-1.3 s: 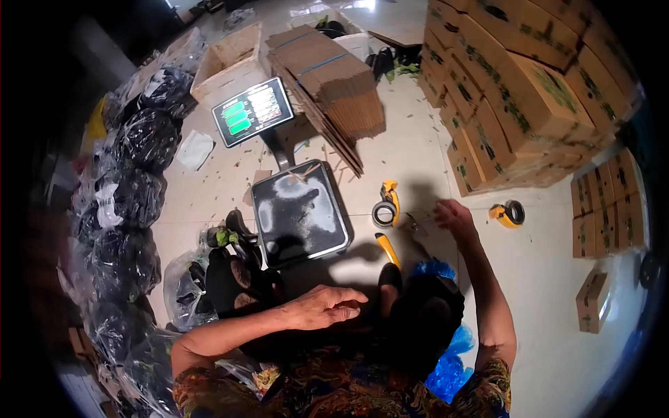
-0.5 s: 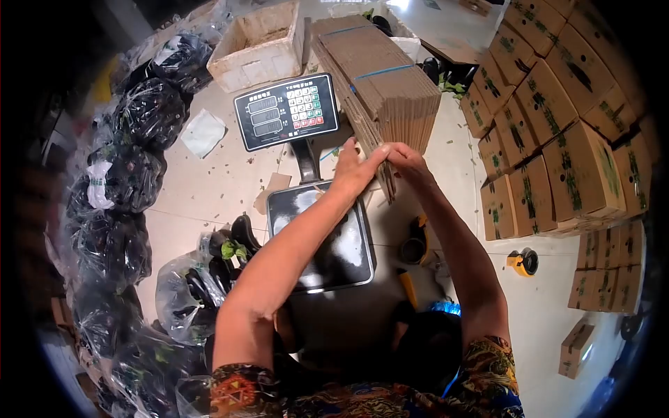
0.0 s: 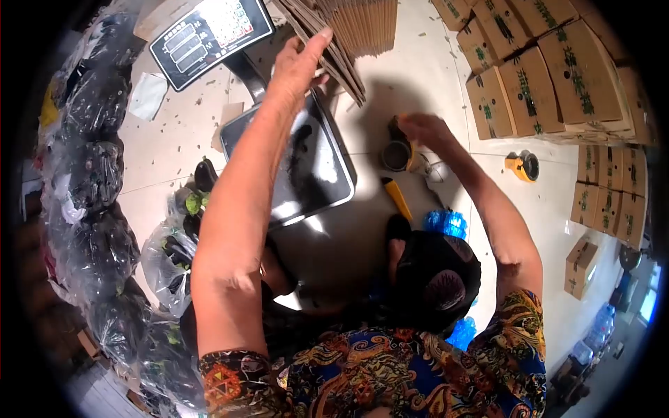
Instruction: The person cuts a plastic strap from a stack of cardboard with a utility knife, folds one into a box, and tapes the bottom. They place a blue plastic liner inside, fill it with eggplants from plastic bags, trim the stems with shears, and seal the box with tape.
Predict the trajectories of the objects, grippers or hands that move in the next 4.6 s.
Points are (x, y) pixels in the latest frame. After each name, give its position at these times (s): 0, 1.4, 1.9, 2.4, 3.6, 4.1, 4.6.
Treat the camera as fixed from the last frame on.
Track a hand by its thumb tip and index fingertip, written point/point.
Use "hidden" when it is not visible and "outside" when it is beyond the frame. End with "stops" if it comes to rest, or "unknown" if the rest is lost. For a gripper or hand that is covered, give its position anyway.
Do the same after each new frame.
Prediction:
yellow utility knife: (396, 199) (436, 101) (408, 31) outside outside outside (429, 209)
left hand: (329, 30)/(318, 43) (419, 148)/(428, 112) outside outside outside outside outside
right hand: (402, 128)/(402, 127) (431, 118)/(416, 108) (423, 29)/(408, 33) outside outside outside (425, 208)/(432, 207)

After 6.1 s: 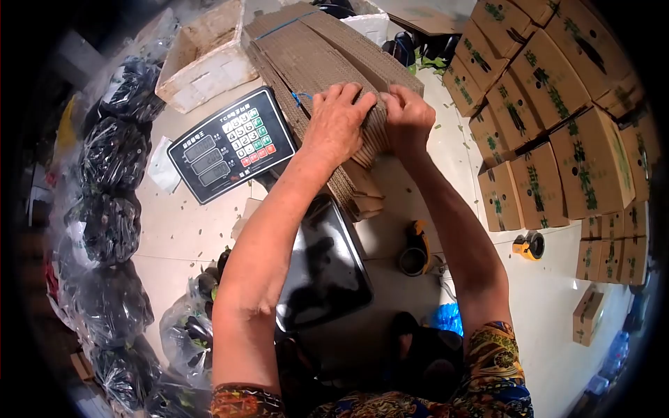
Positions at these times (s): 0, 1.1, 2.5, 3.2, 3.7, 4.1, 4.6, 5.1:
brown cardboard box: hidden hidden hidden hidden hidden (430, 138) (428, 148) (449, 189)
flat cardboard box with green print: hidden hidden hidden hidden hidden hidden (445, 144) (465, 203)
bundle of flattened cardboard boxes: (334, 78) (322, 74) (343, 97) (332, 74) (339, 77) (357, 76) (336, 81) (363, 169)
left hand: (349, 123)/(372, 97) (352, 96)/(365, 73) (377, 50)/(383, 34) (366, 90)/(365, 73) (379, 105)/(391, 69) (410, 125)/(413, 121) (467, 229)/(469, 226) (526, 340)/(530, 325)
right hand: (390, 95)/(393, 91) (390, 99)/(389, 89) (397, 91)/(403, 82) (426, 117)/(424, 111) (425, 142)/(425, 134) (441, 148)/(452, 113) (396, 93)/(405, 75) (493, 221)/(480, 219)

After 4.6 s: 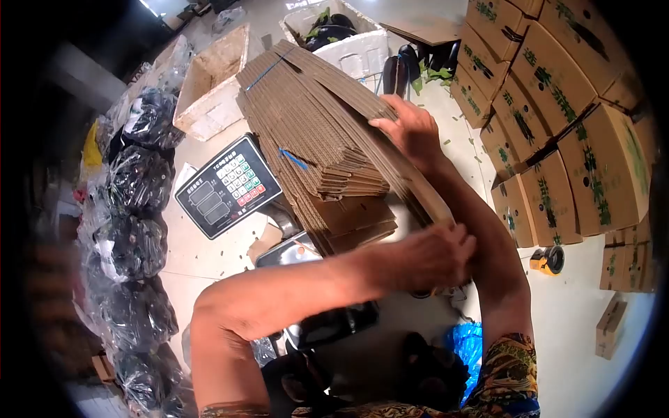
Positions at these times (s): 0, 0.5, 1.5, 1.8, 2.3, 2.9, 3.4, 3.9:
brown cardboard box: (408, 180) (430, 221) (268, 160) (293, 144) (317, 184) (257, 406) (217, 371) (217, 334)
flat cardboard box with green print: (402, 184) (419, 231) (268, 167) (290, 157) (279, 153) stops
bundle of flattened cardboard boxes: (314, 120) (346, 210) stops
left hand: (449, 262)/(452, 259) (480, 391)/(484, 378) (205, 227)/(188, 202) (208, 190)/(199, 168) (239, 260)/(240, 244) (197, 379)/(198, 368) (162, 321)/(151, 302) (158, 273)/(157, 243)
right hand: (376, 123)/(384, 102) (492, 246)/(480, 243) (383, 165)/(386, 151) (412, 140)/(422, 128) (483, 195)/(469, 193) (342, 414)/(319, 401) (281, 411)/(280, 408) (261, 385)/(273, 361)

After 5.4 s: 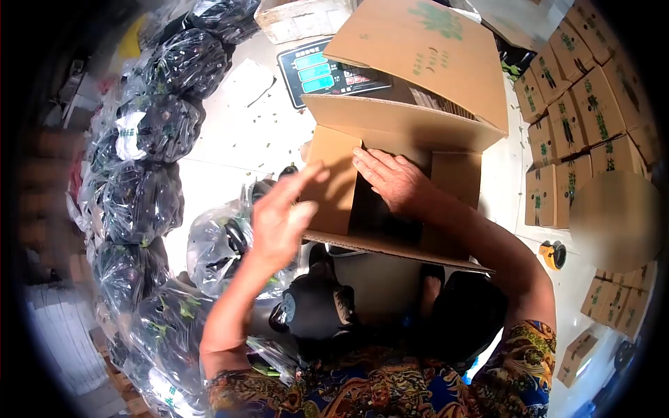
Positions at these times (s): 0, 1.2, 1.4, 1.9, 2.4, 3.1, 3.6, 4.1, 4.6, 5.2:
yellow tape dispenser: (467, 209) (467, 209) (467, 209) (467, 209) (467, 209) (467, 209) (467, 209) (467, 209) (463, 212) (528, 229)
brown cardboard box: (397, 183) (381, 221) (384, 219) (381, 220) (380, 223) (377, 226) (397, 229) (381, 221) (377, 225) (391, 223)
left hand: (299, 193)/(313, 167) (341, 168)/(330, 147) (344, 169)/(334, 149) (346, 174)/(335, 151) (349, 175)/(337, 154) (336, 170)/(334, 153) (318, 160)/(322, 153) (322, 161)/(320, 153) (316, 157)/(316, 155) (323, 161)/(326, 155)
right hand: (379, 185)/(360, 161) (399, 249)/(397, 207) (426, 303)/(411, 259) (493, 335)/(488, 289) (495, 333)/(489, 287) (411, 215)/(420, 171) (441, 209)/(443, 179) (504, 258)/(503, 257) (464, 220)/(468, 216) (532, 227)/(530, 199)

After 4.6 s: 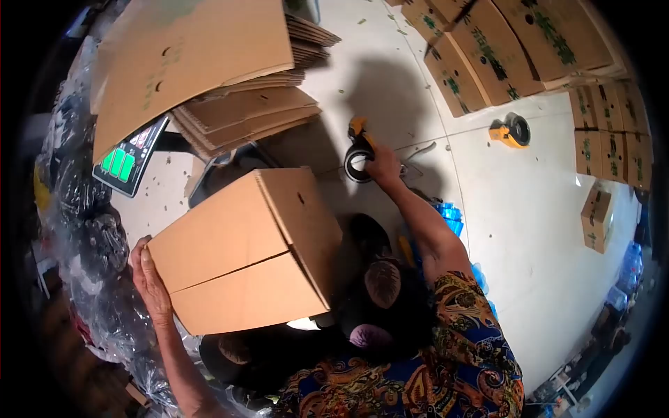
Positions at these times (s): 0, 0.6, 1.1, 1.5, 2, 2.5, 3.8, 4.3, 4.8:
yellow tape dispenser: (361, 153) (293, 267) (144, 321) (145, 316) (145, 315) (158, 312) (157, 312) (239, 295) (332, 238)
brown cardboard box: (243, 253) (230, 262) (205, 289) (173, 333) (173, 338) (173, 338) (169, 336) (192, 306) (214, 293)
left hand: (142, 251)/(148, 242) (145, 254)/(148, 242) (147, 256)/(145, 245) (128, 306)/(131, 294) (135, 309)/(146, 304) (143, 294)/(151, 298) (134, 263)/(137, 242) (153, 249)/(139, 236) (149, 250)/(139, 235)
right hand: (370, 158)/(374, 150) (343, 220)/(329, 155) (194, 310)/(150, 282) (194, 310)/(146, 285) (187, 315)/(143, 287) (196, 321)/(158, 288) (183, 314)/(154, 292) (295, 301)/(236, 275) (365, 253)/(334, 214)

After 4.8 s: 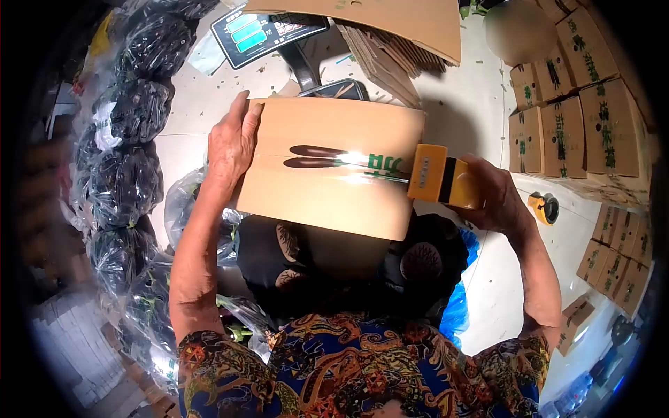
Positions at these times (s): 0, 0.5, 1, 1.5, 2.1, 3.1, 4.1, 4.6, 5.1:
yellow tape dispenser: (445, 179) (467, 198) (424, 166) (424, 148) stops
brown cardboard box: (329, 167) (334, 164) (333, 163) (335, 163) (307, 171) (291, 210) (324, 201) (309, 182) (334, 202)
left hand: (257, 106)/(246, 93) (256, 106)/(247, 92) (253, 109)/(245, 95) (260, 106)/(247, 92) (218, 108)/(217, 109) (253, 177)/(249, 162) (255, 187)/(267, 187) (234, 179)/(239, 175) (287, 186)/(287, 170)
right hand: (453, 205)/(457, 163) (473, 220)/(482, 189) (430, 177)/(434, 162) (430, 127)/(432, 129) (397, 150)/(386, 151) (316, 195)/(318, 157) (395, 169)/(402, 172) (467, 274)/(472, 280) (443, 302)/(449, 303)

